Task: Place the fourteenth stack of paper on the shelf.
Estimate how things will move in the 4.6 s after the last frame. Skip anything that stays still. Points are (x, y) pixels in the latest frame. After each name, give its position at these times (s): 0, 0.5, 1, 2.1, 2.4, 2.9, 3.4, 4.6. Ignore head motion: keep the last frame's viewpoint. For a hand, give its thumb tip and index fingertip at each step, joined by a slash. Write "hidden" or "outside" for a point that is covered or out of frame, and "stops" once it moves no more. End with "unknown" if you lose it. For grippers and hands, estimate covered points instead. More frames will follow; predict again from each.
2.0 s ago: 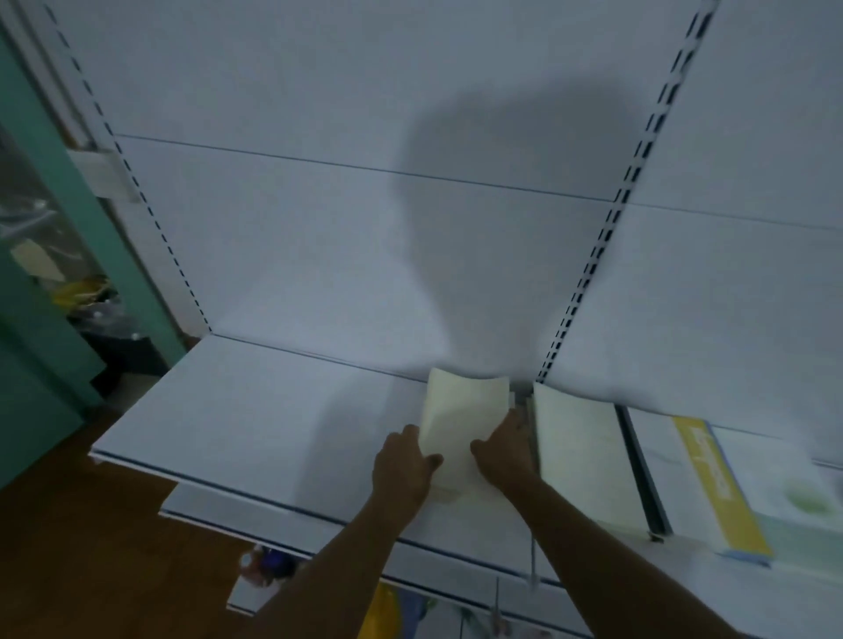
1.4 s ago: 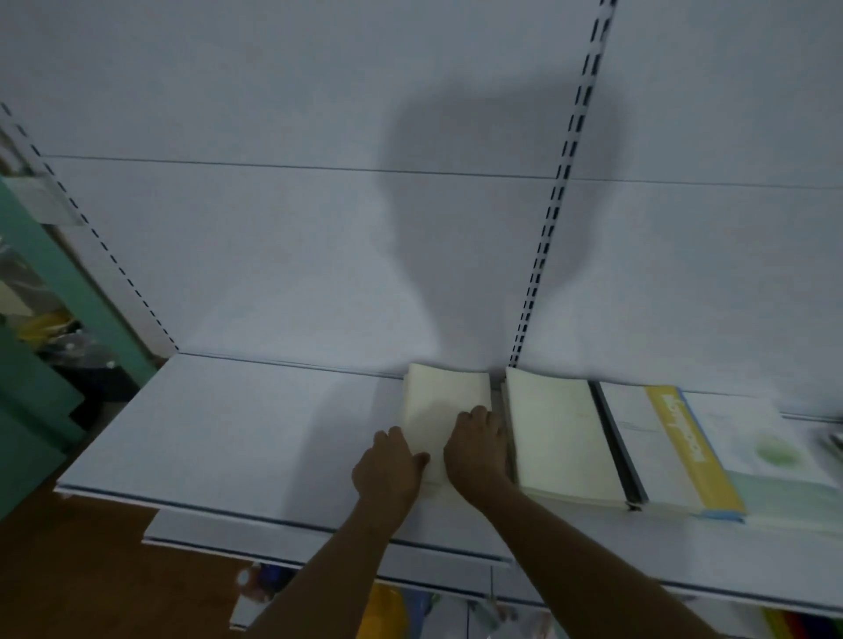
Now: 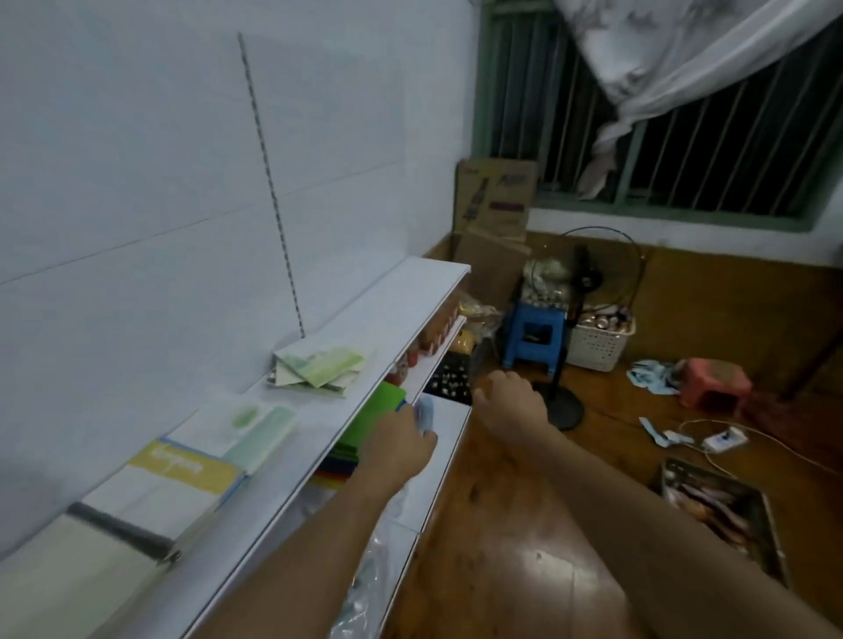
green illustrated notebook: (324, 364) (324, 364) (324, 364) (324, 361) (321, 362) (254, 407) (241, 427) (246, 423)
left hand: (432, 424)/(414, 431) (493, 390)/(474, 388) (439, 329)/(424, 326) (337, 359)/(320, 374) (331, 367)/(315, 376) (278, 412)/(259, 424) (265, 431)/(233, 448) (354, 348)/(340, 355)
right hand: (478, 388)/(487, 387) (532, 353)/(537, 349) (465, 294)/(469, 291) (350, 342)/(354, 341) (341, 343)/(348, 342) (279, 374)/(283, 371) (281, 401)/(274, 394) (364, 325)/(365, 324)

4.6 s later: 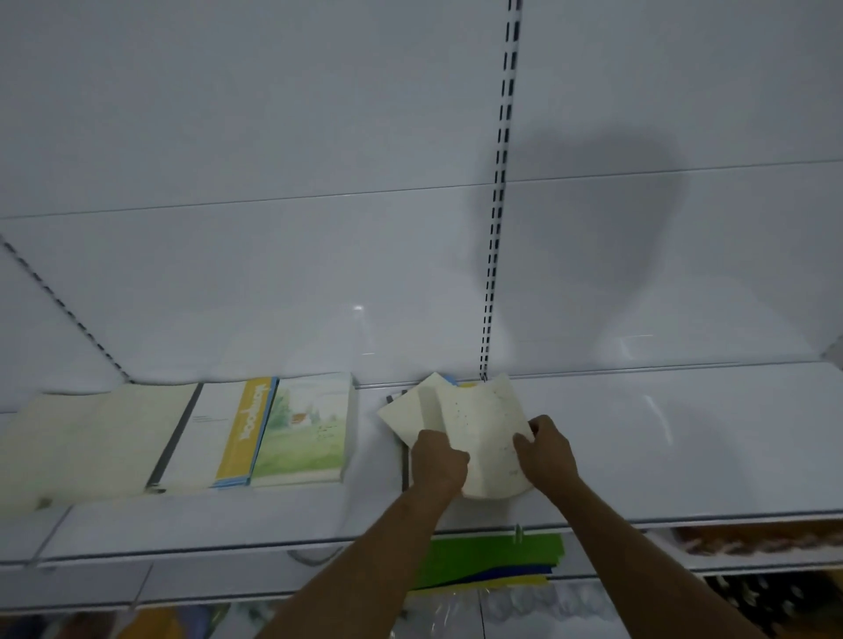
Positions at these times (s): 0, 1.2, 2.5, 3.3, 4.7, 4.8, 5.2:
speckled cream notebook: (486, 437) (115, 437) (107, 443) (107, 443) hidden hidden hidden
plain cream notebook: (416, 412) (416, 412) (422, 421) (425, 452) (118, 441) stops
left hand: (464, 455)/(447, 444) (39, 473)/(43, 447) (344, 451)/(346, 441) (388, 471)/(379, 454) (49, 467)/(41, 453) (60, 477)/(44, 463) (155, 450)/(146, 438)
right hand: (518, 434)/(527, 432) (125, 458)/(141, 442) (425, 425)/(447, 413) (451, 448)/(468, 458) (112, 470)/(144, 457) (116, 461)/(137, 455) (273, 422)/(283, 412)

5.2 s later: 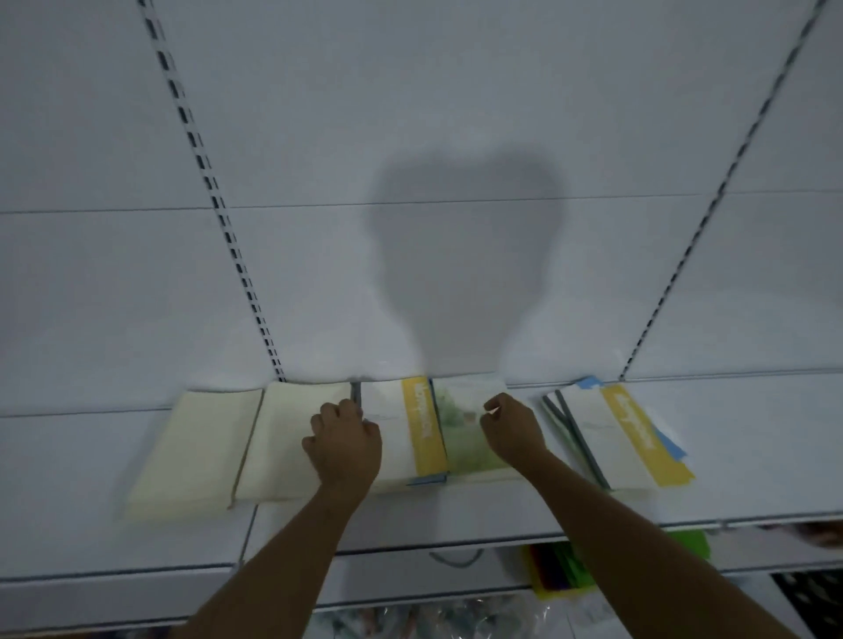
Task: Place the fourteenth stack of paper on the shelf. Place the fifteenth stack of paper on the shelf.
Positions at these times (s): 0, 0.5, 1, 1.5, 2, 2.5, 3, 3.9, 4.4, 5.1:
white notebook with yellow stripe: (622, 435) (620, 433) (620, 438) (575, 405) (404, 423) (397, 427) (400, 430) (400, 430) (400, 430) hidden
white notebook with blue stripe: (669, 445) (669, 445) (669, 445) (669, 445) (669, 445) (669, 445) (626, 434) (608, 436) (596, 417) (385, 425)
left hand: (370, 444)/(362, 432) (592, 453)/(574, 439) (619, 486)/(591, 466) (544, 455)/(535, 447) (375, 457)/(358, 454) (377, 448)/(357, 439) (502, 418)/(489, 414) (625, 483)/(584, 464) (560, 448)/(562, 444) (350, 452)/(345, 448)
right hand: (486, 418)/(485, 409) (637, 454)/(674, 448) (634, 460)/(679, 446) (611, 419)/(618, 431) (431, 415)/(443, 422) (421, 422)/(438, 419) (567, 398)/(573, 397) (657, 456)/(674, 457) (622, 422)/(635, 435) (412, 428)/(424, 414)

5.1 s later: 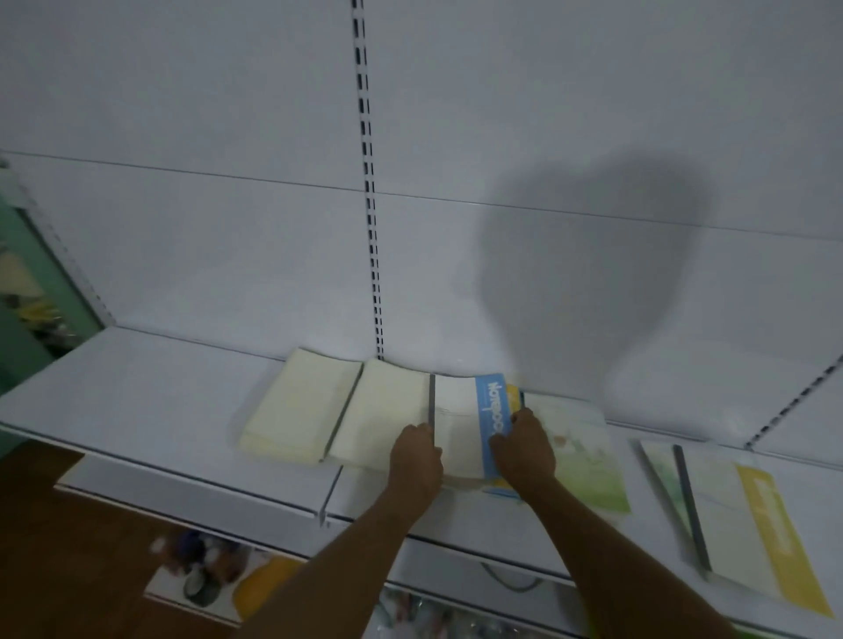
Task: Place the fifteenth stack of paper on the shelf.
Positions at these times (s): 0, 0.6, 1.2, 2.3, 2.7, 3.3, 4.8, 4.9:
white notebook with blue stripe: (470, 426) (482, 434) (495, 435) hidden hidden hidden hidden hidden
white notebook with yellow stripe: (747, 523) (747, 523) (739, 515) (504, 420) (483, 434) stops
green illustrated notebook: (664, 481) (664, 481) (664, 481) (664, 481) (664, 481) (664, 481) (727, 478) (679, 458)
left hand: (433, 443)/(428, 437) (480, 437)/(473, 430) (719, 537)/(690, 525) (479, 456)/(465, 436) (457, 457)/(445, 451) (565, 462)/(553, 450) (685, 500)/(674, 483) (657, 487)/(634, 454)
right hand: (497, 436)/(511, 426) (544, 436)/(556, 429) (766, 536)/(816, 551) (542, 435)/(552, 426) (511, 453)/(526, 442) (628, 457)/(633, 450) (774, 507)/(758, 519) (732, 476)/(719, 491)

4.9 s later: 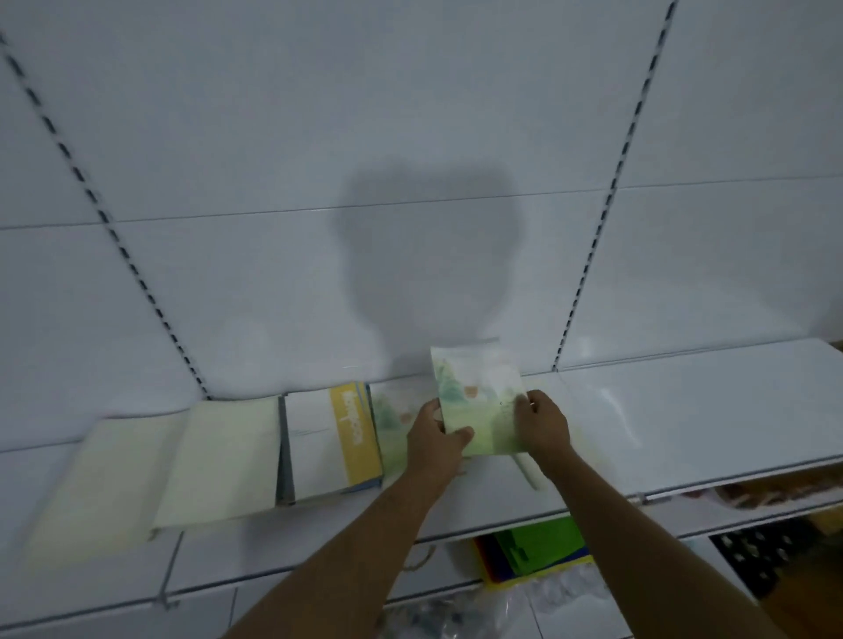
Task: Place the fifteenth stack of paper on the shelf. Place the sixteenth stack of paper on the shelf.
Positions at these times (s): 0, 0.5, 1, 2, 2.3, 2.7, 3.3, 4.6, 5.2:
green illustrated notebook: (479, 398) (401, 422) (411, 424) stops
plain cream notebook: (580, 452) (580, 452) (580, 452) (591, 434) (477, 431) outside outside outside outside
left hand: (470, 428)/(450, 407) (397, 440)/(371, 434) (407, 437)/(386, 422) (526, 472)/(519, 462) (455, 454)/(445, 443) (111, 531)/(92, 511) outside (22, 508)/(33, 503) (35, 510)/(36, 501)
right hand: (522, 397)/(518, 412) (443, 412)/(446, 425) (468, 410)/(473, 401) (579, 443)/(589, 455) (508, 413)/(519, 415) (185, 443)/(206, 436) outside (94, 477)/(128, 451) (64, 495)/(94, 477)

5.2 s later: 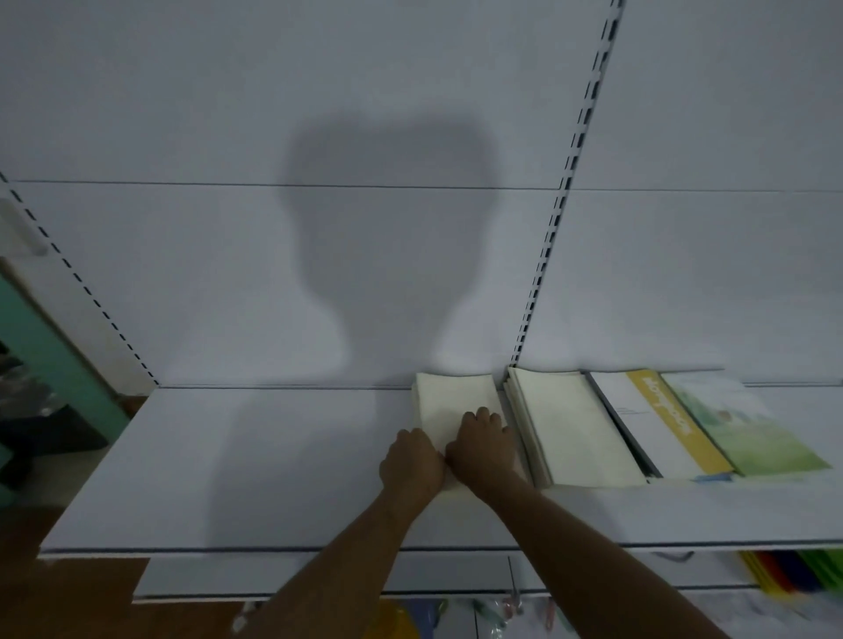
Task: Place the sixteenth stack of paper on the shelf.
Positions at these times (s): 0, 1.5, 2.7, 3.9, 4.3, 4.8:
plain cream notebook: (460, 419) (473, 432) (476, 431) (479, 424) stops
left hand: (438, 447)/(421, 438) (559, 429)/(522, 421) (443, 431)/(418, 429) (499, 417)/(476, 396) (572, 437)/(563, 419) (529, 415)/(513, 399)
right hand: (458, 438)/(466, 425) (596, 421)/(597, 409) (528, 423)/(535, 411) (574, 410)/(574, 393) (632, 417)/(639, 414) (580, 398)/(583, 387)

